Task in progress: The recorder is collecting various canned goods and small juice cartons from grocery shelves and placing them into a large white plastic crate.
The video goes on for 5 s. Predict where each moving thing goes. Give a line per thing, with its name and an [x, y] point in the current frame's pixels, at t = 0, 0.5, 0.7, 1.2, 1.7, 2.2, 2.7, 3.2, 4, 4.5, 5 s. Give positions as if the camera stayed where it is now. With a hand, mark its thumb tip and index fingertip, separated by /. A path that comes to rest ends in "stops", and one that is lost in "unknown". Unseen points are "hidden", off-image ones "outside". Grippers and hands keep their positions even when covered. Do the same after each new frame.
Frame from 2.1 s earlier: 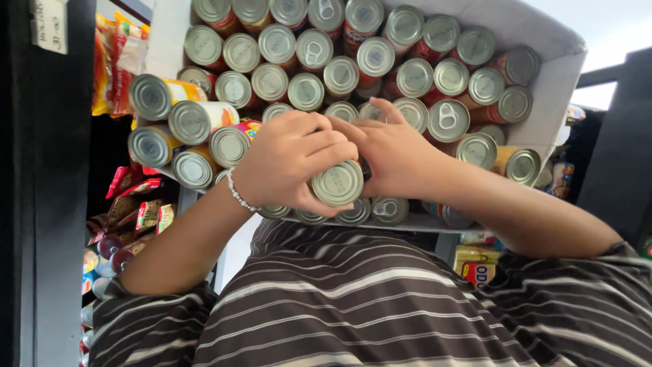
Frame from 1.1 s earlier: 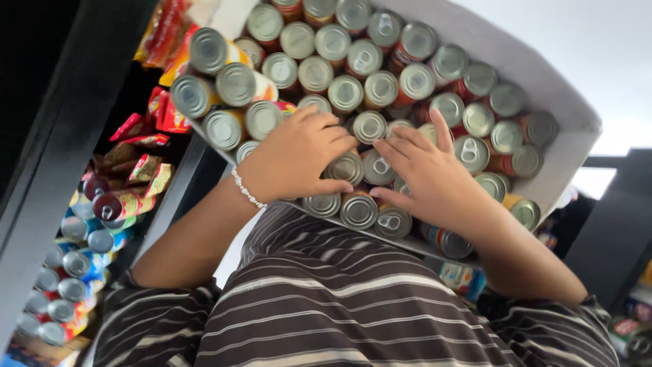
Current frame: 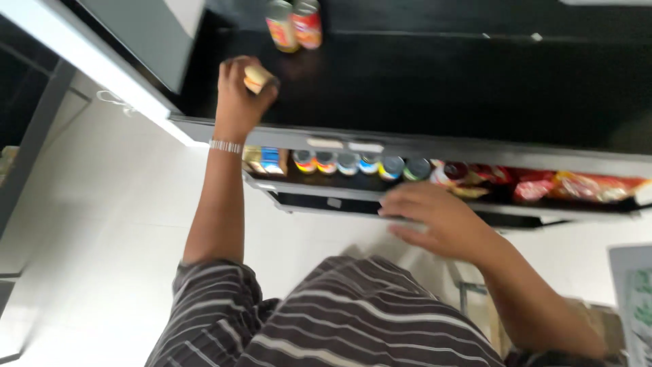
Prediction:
tan-labelled can: [259, 79] [267, 80] [268, 78] [275, 85] [320, 108] [569, 302] outside outside outside outside outside
yellow and red Holiday Carne Norte can: [282, 26] [282, 26] [278, 25] [292, 26] [456, 151] outside outside outside outside outside outside
red and orange pull-tab can: [308, 24] [308, 24] [324, 45] [373, 104] [435, 180] outside outside hidden hidden outside outside
left hand: [277, 96]/[263, 68] [267, 80]/[249, 78] [269, 77]/[249, 75] [271, 85]/[255, 75] [313, 113]/[291, 69] [588, 273]/[594, 280] outside outside outside outside outside
right hand: [390, 232]/[384, 212] [279, 13]/outside [273, 27]/outside [284, 40]/[292, 2] [465, 144]/[491, 128] outside outside outside outside outside outside

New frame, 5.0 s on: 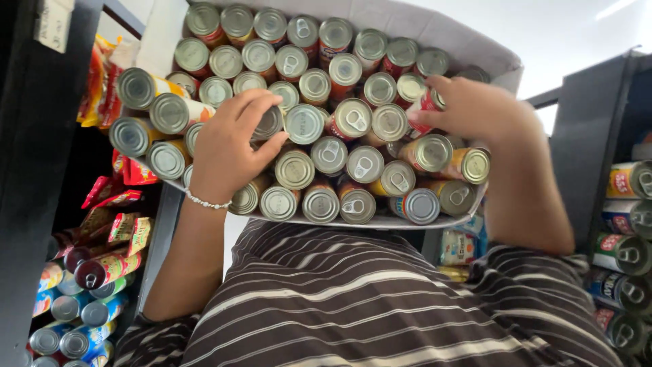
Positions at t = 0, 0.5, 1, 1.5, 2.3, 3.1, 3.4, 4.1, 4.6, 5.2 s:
tan-labelled can: [264, 121] [267, 119] [265, 120] [264, 116] [266, 116] [249, 117] [249, 117] [249, 117] hidden hidden
red pull-tab can: [426, 108] [424, 121] [409, 146] [407, 145] [405, 148] [405, 148] [405, 148] [405, 148] hidden hidden
left hand: [286, 137]/[278, 100] [287, 135]/[279, 96] [284, 135]/[277, 97] [288, 140]/[273, 93] [284, 142]/[272, 94] [292, 154]/[277, 103] [286, 180]/[267, 135] [272, 325]/[241, 289] outside outside
right hand: [413, 111]/[434, 76] [417, 132]/[413, 104] [409, 151]/[398, 119] [408, 157]/[384, 116] [409, 116]/[395, 123] [415, 113]/[403, 116] [421, 144]/[423, 106] [307, 302]/[316, 239] outside outside

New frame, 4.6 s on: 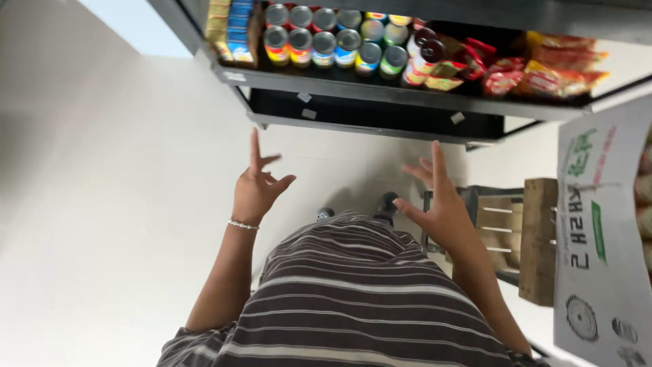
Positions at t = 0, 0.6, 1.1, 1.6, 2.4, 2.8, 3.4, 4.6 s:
left hand: [295, 183]/[249, 133] [318, 190]/[248, 146] [271, 200]/[233, 179] [148, 228]/[111, 205] outside/[1, 83] [38, 69]/[54, 77] [16, 12]/[21, 17] outside
right hand: [395, 207]/[436, 145] [390, 176]/[396, 92] [331, 163]/[309, 140] [112, 213]/[82, 194] outside outside outside outside

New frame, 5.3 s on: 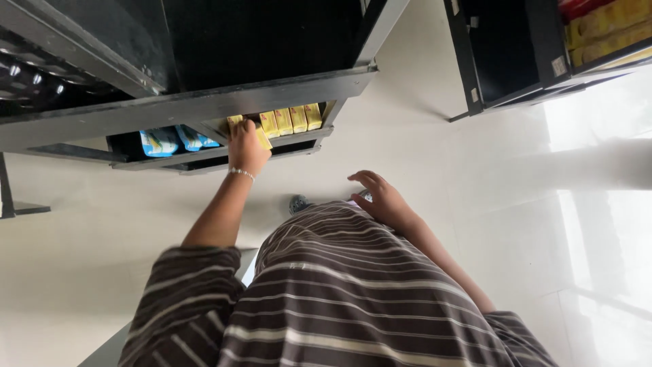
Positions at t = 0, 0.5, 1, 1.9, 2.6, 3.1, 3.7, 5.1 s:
yellow cream carton: [257, 136] [336, 173] [383, 188] [478, 174] [564, 169] [623, 170] [604, 43] outside
yellow cream carton: [235, 122] [235, 122] [241, 127] [242, 127] [373, 177] [563, 154] [518, 14] outside
left hand: [262, 146]/[253, 126] [314, 158]/[305, 142] [261, 134]/[256, 123] [246, 130]/[247, 124] [365, 180]/[363, 147] [563, 144]/[554, 114] outside/[513, 1] outside
right hand: [353, 196]/[351, 179] [334, 193]/[328, 177] [407, 160]/[362, 183] [458, 192]/[470, 158] [575, 179]/[547, 152] [642, 166]/[618, 152] [625, 31]/[587, 32] outside

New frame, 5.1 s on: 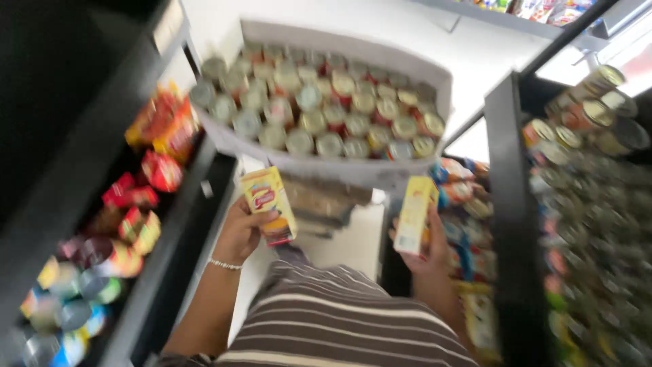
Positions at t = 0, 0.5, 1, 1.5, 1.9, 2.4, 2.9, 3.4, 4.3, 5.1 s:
yellow cream carton: [416, 215] [378, 67] [283, 49] [285, 69] [283, 53] [269, 69] [266, 64] [271, 60] [269, 57] [268, 47]
yellow cream carton: [269, 206] [232, 9] [249, 44] [244, 33] [245, 44] [243, 44] [240, 33] [245, 33] [244, 32] [244, 42]
left hand: [274, 214]/[271, 190] outside [254, 27]/[250, 6] [249, 63]/[244, 16] [252, 64]/[244, 27] [243, 48]/[241, 28] [248, 68]/[241, 33] [245, 73]/[247, 33] [236, 69]/[243, 32] [235, 65]/[227, 32]
right hand: [436, 211]/[416, 203] [389, 52]/[389, 50] [286, 29]/[280, 41] [287, 52]/[278, 63] [292, 40]/[284, 49] [269, 68]/[278, 65] [270, 56]/[280, 48] [282, 50]/[284, 51] [277, 53]/[279, 49] [280, 63]/[282, 48]

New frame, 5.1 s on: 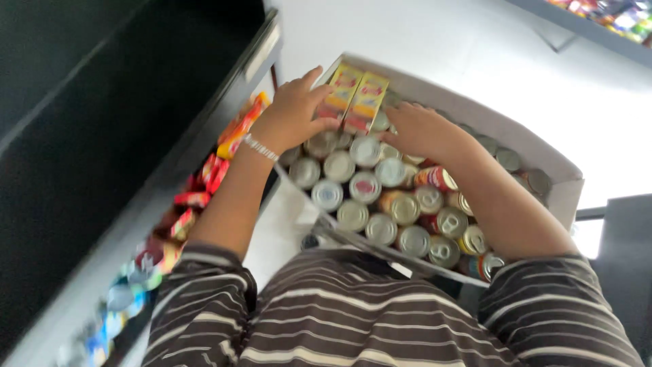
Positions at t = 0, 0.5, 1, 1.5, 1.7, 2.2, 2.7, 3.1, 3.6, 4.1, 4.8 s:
left hand: [331, 132]/[329, 93] outside outside outside outside outside outside outside outside outside outside
right hand: [381, 138]/[386, 116] [369, 348]/[349, 317] outside outside outside outside outside outside outside outside outside

